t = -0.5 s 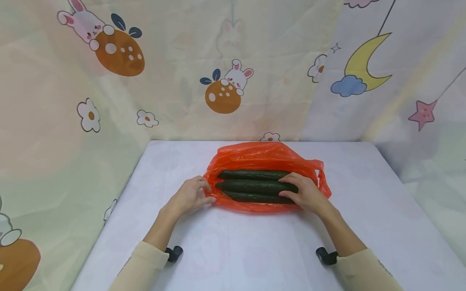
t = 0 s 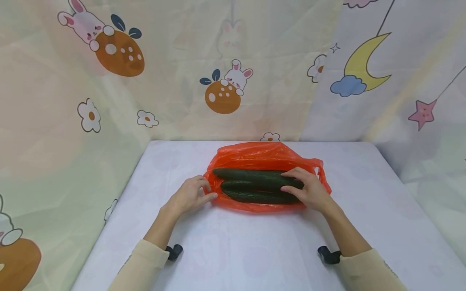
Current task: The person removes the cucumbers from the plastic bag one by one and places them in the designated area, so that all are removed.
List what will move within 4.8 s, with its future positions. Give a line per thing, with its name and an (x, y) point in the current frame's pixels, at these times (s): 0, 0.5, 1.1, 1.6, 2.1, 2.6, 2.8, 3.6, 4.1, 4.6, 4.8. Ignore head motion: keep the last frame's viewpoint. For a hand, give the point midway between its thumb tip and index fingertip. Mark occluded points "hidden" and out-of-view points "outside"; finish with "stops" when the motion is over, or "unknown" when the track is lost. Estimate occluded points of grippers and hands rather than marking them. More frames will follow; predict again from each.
large curved green cucumber: (258, 177) (267, 152) (313, 110) (348, 128) (367, 147) (379, 164) (385, 171) (386, 175) stops
left hand: (215, 197) (215, 199) (216, 199) (215, 197) (215, 198) (216, 199) (216, 198) (213, 201) (212, 206) stops
right hand: (283, 183) (293, 165) (332, 137) (361, 149) (380, 164) (394, 177) (400, 185) unknown

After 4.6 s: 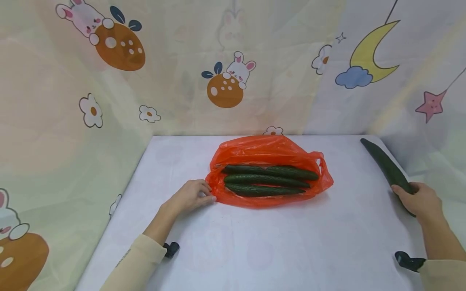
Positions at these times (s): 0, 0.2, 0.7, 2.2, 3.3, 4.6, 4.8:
large curved green cucumber: (392, 173) (391, 173) (392, 174) (401, 181) stops
right hand: (410, 189) (409, 189) (409, 189) (377, 161) (331, 152) (278, 168) (276, 171)

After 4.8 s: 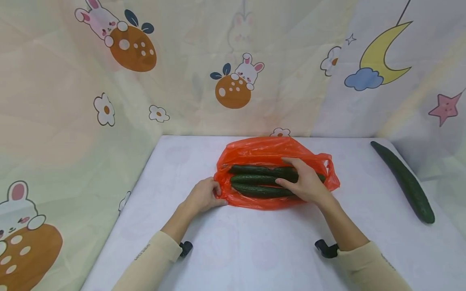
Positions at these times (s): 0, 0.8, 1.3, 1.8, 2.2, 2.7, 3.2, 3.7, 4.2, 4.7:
long straight green cucumber: (277, 171) (277, 171) (275, 172) (275, 171) (275, 171) (274, 171) (275, 171) (275, 172) (277, 168) (273, 159)
right hand: (282, 172) (277, 178) (276, 175) (277, 173) (279, 172) (275, 174) (276, 174) (275, 175) (276, 171) (275, 162)

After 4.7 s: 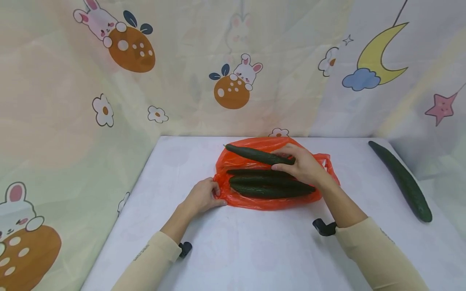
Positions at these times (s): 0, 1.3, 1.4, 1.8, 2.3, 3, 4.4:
long straight green cucumber: (272, 159) (314, 143) (319, 143) (340, 150) (352, 159) (354, 166) (379, 179)
right hand: (274, 161) (313, 142) (319, 142) (339, 145) (352, 154) (354, 160) (385, 170)

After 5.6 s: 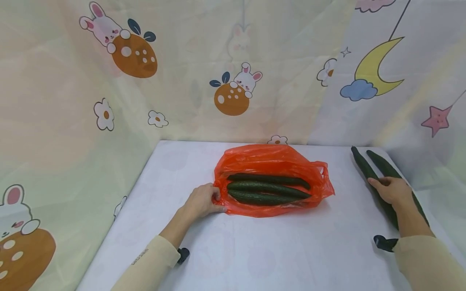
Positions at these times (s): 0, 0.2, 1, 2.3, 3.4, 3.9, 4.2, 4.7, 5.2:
right hand: (382, 181) (380, 182) (373, 172) (335, 159) (304, 165) (288, 171) (281, 177) (272, 186) (270, 192)

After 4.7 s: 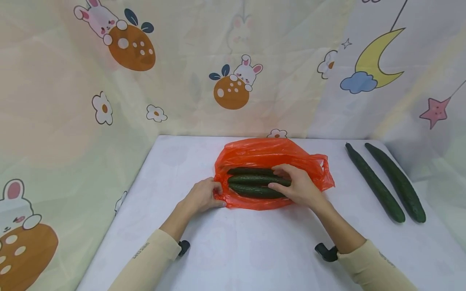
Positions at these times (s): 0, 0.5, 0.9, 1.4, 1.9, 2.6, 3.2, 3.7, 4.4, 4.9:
shorter green cucumber: (266, 192) (264, 193) (264, 193) (264, 195) (263, 197) (263, 193) (266, 186) (267, 180) (269, 163) (283, 153)
right hand: (274, 180) (271, 186) (270, 189) (268, 194) (265, 198) (266, 194) (268, 189) (270, 182) (275, 164) (287, 152)

